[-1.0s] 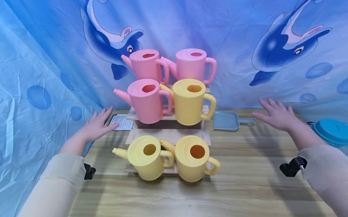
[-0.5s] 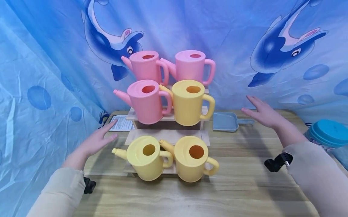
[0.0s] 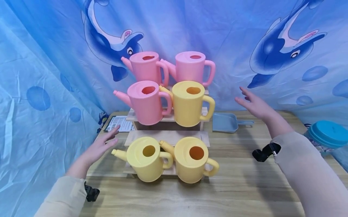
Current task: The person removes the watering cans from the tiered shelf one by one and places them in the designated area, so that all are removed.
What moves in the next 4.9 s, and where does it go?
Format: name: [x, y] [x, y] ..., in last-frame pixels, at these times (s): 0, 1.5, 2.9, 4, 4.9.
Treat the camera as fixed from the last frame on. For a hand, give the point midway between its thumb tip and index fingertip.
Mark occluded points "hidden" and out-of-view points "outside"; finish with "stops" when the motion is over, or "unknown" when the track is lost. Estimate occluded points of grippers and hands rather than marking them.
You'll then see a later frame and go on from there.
light pink watering can: [190, 68] [190, 68] [189, 67] [199, 69] [209, 72]
left hand: [115, 133] [128, 158] [126, 161] stops
right hand: [236, 92] [217, 55] [201, 55] [209, 53] [220, 54]

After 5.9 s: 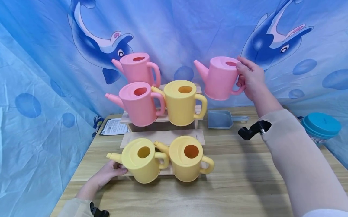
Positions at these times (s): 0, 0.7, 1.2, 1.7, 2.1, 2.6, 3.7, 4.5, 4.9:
light pink watering can: [221, 78] [224, 106] [221, 122] [217, 127] [215, 129] [214, 130] [212, 132] stops
right hand: [235, 59] [236, 91] [233, 109] [228, 117] [224, 120] [222, 122] [226, 114] [202, 69] [191, 57]

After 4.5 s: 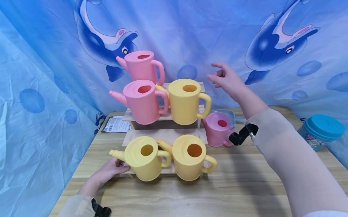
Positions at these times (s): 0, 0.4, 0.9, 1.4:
right hand: [207, 69] [196, 56] [168, 52] [153, 57]

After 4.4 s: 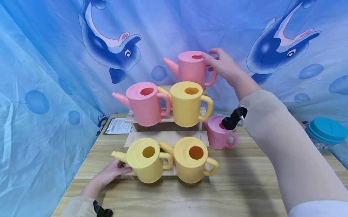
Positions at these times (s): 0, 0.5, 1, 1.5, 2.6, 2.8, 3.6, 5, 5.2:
pink watering can: [192, 68] [197, 68] [208, 72] [225, 71] [247, 105] [249, 113] [251, 129] [248, 131] [248, 131]
right hand: [203, 52] [205, 54] [215, 55] [235, 53] [260, 92] [261, 99] [264, 117] [259, 123] [260, 121]

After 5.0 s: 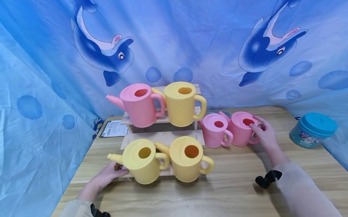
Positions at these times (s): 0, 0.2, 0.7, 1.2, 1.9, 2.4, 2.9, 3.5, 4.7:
yellow watering can: [181, 104] [181, 104] [181, 104] [181, 104] [181, 104] [181, 104] [183, 104] [191, 103] [210, 102]
right hand: [252, 120] [253, 119] [248, 96] [214, 86] [191, 88] [188, 89] [190, 88] [198, 89] [220, 85]

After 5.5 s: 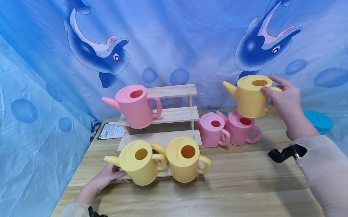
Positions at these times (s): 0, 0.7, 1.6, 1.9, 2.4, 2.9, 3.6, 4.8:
yellow watering can: [252, 96] [270, 108] [268, 123] [267, 125] [266, 124] [266, 124] [266, 124] [268, 120]
right hand: [266, 80] [284, 94] [281, 112] [280, 113] [279, 117] [279, 118] [280, 116] [209, 85]

